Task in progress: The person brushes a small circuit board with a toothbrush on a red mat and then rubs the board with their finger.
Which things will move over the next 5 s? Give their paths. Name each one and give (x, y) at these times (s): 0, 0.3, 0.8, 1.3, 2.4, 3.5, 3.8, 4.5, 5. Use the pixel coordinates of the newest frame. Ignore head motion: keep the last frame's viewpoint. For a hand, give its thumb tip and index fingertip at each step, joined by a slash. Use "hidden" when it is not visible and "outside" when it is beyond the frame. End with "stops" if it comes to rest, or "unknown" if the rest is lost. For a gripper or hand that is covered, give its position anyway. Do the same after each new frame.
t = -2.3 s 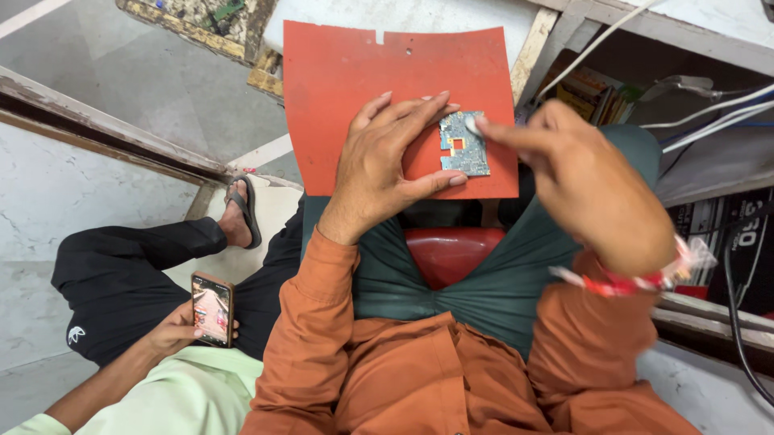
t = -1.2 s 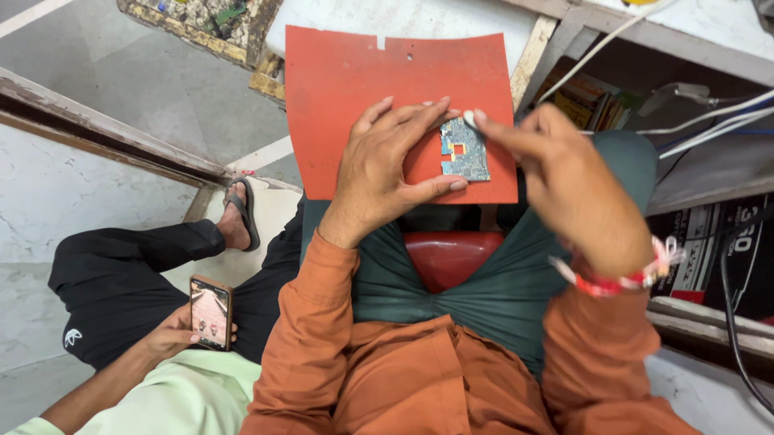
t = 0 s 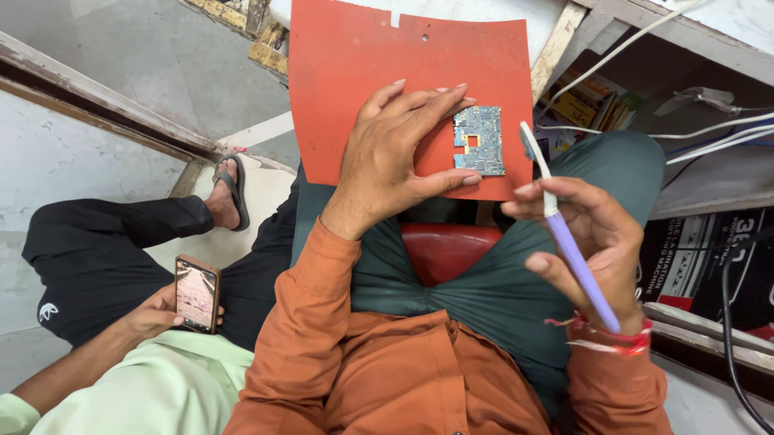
purple and white toothbrush: (555, 220) (520, 236) (511, 237) (508, 242) (504, 223) (512, 247) (519, 244) (515, 231) (511, 222)
right hand: (528, 250)/(546, 186) (520, 231)/(525, 196) (504, 220)/(508, 193) (498, 237)/(505, 207) (485, 215)/(500, 189) (505, 239)/(508, 206) (517, 232)/(515, 206) (510, 222)/(514, 203) (504, 220)/(510, 200)

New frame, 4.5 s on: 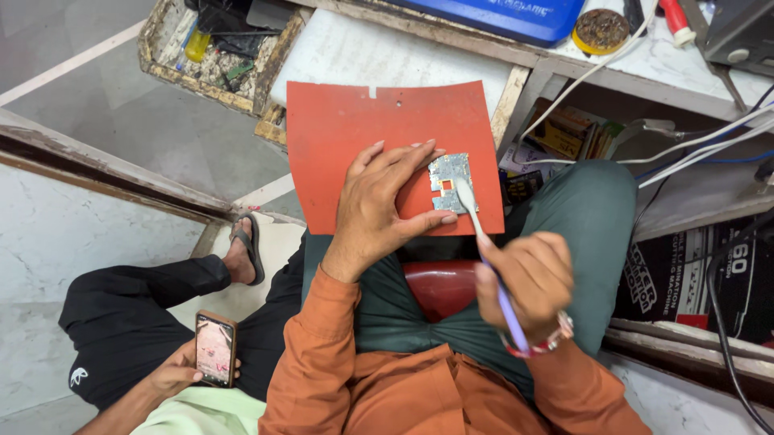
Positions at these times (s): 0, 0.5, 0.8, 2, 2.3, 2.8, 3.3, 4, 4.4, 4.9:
left hand: (454, 221)/(430, 141) (453, 222)/(429, 141) (452, 221)/(429, 140) (451, 217)/(429, 140) (449, 220)/(427, 143) outside outside (216, 363)/(242, 332) (216, 368)/(243, 333) (212, 368)/(240, 333)
right hand: (481, 256)/(484, 238) (475, 255)/(480, 236) (485, 269)/(483, 244) (478, 264)/(481, 247) (471, 262)/(480, 244) (477, 252)/(476, 240) (474, 248)/(476, 234) (472, 243)/(475, 229) stops

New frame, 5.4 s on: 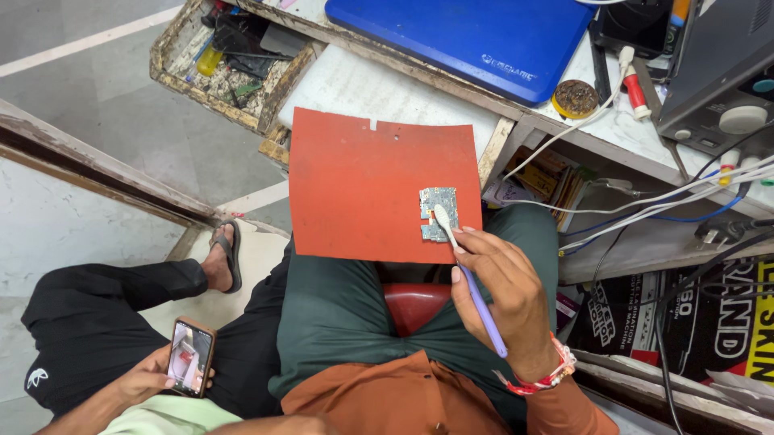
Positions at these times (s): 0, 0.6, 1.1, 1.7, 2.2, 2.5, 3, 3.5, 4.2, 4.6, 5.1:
purple and white toothbrush: (468, 278) (468, 279) (475, 287) (480, 279) (478, 273) (484, 277) (486, 270) stops
left hand: (180, 383)/(212, 346) (179, 386)/(211, 347) (178, 385)/(212, 345) (180, 386)/(215, 350) (181, 381)/(212, 348) (180, 379)/(209, 349) (186, 376)/(210, 353) (188, 371)/(207, 353) (206, 367)/(218, 358) (270, 386)/(281, 378) (450, 245)/(451, 179)
right hand: (457, 269)/(459, 257) (455, 268)/(459, 256) (462, 271)/(464, 258) (469, 267)/(467, 252) (468, 262)/(466, 249) (472, 265)/(471, 253) (475, 260)/(470, 246) stops

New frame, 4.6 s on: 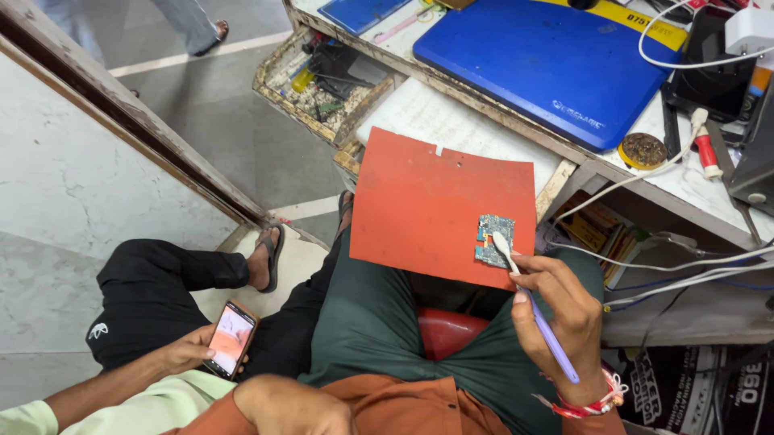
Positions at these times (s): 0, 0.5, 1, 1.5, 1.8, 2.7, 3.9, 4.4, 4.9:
purple and white toothbrush: (532, 304) (532, 305) (542, 290) (552, 288) (554, 278) (556, 276) (562, 287) (564, 290) (558, 285)
left hand: (302, 384)/(312, 379) (501, 276)/(511, 213) (486, 270)/(507, 192) (485, 277)/(506, 199) (485, 277)/(504, 204) (483, 278)/(505, 201) (487, 275)/(507, 211) stops
right hand: (523, 293)/(518, 279) (523, 293)/(520, 279) (528, 280)/(531, 267) (535, 282)/(531, 272) (540, 274)/(536, 265) (546, 271)/(540, 264) (552, 278)/(542, 270) (554, 282)/(543, 273) (547, 277)/(537, 265)

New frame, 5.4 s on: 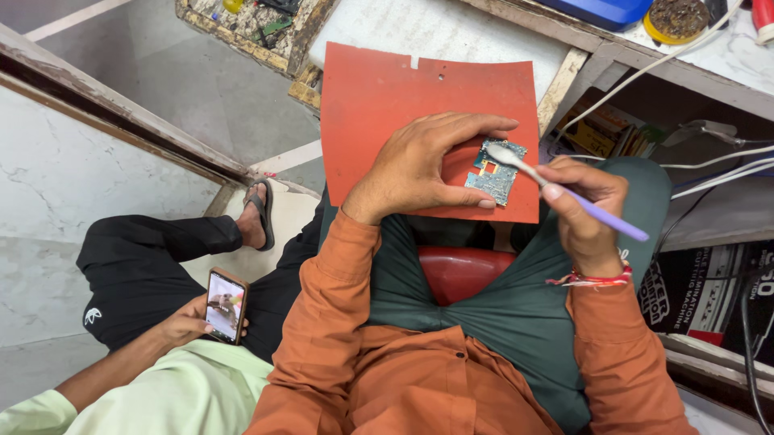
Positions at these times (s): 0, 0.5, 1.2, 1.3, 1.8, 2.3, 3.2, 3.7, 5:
purple and white toothbrush: (562, 191) (572, 182) (573, 173) (592, 169) (587, 170) (576, 176) (596, 176) (584, 179) (568, 179)
left hand: (492, 208)/(509, 123) (491, 208)/(504, 138) (493, 208)/(510, 107) (491, 207)/(508, 108) (493, 207)/(507, 110) (492, 207)/(508, 113) (491, 208)/(506, 118) stops
right hand: (549, 190)/(540, 177) (557, 180)/(551, 162) (571, 178)/(561, 161) (597, 170)/(577, 162) (591, 174)/(580, 160) (575, 181)/(563, 165) (599, 178)/(578, 169) (586, 183)/(570, 170) (569, 186)/(555, 171)

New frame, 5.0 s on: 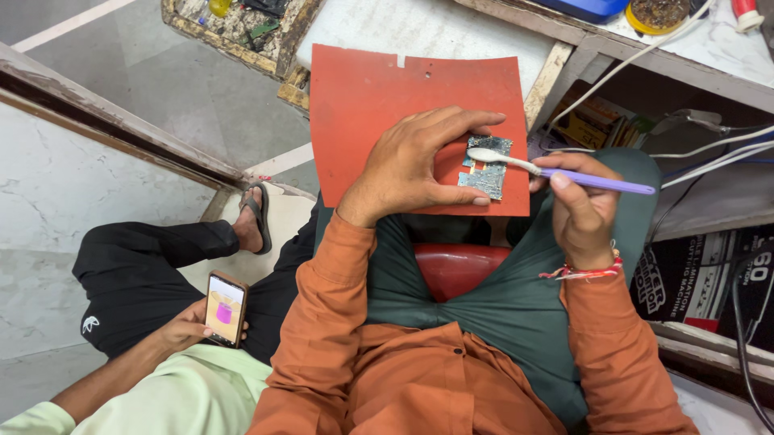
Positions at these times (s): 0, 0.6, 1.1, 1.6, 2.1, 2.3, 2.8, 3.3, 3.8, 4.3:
purple and white toothbrush: (558, 174) (560, 172) (559, 169) (562, 172) (563, 170) (571, 164) (579, 165) (578, 168) (584, 169) (575, 164)
right hand: (559, 181)/(544, 166) (560, 178)/(548, 162) (563, 175)/(549, 158) (568, 177)/(550, 162) (569, 173)/(550, 160) (575, 167)/(557, 155) (585, 167)/(566, 156) (584, 171)/(567, 161) (588, 172)/(575, 163) (577, 169)/(563, 156)

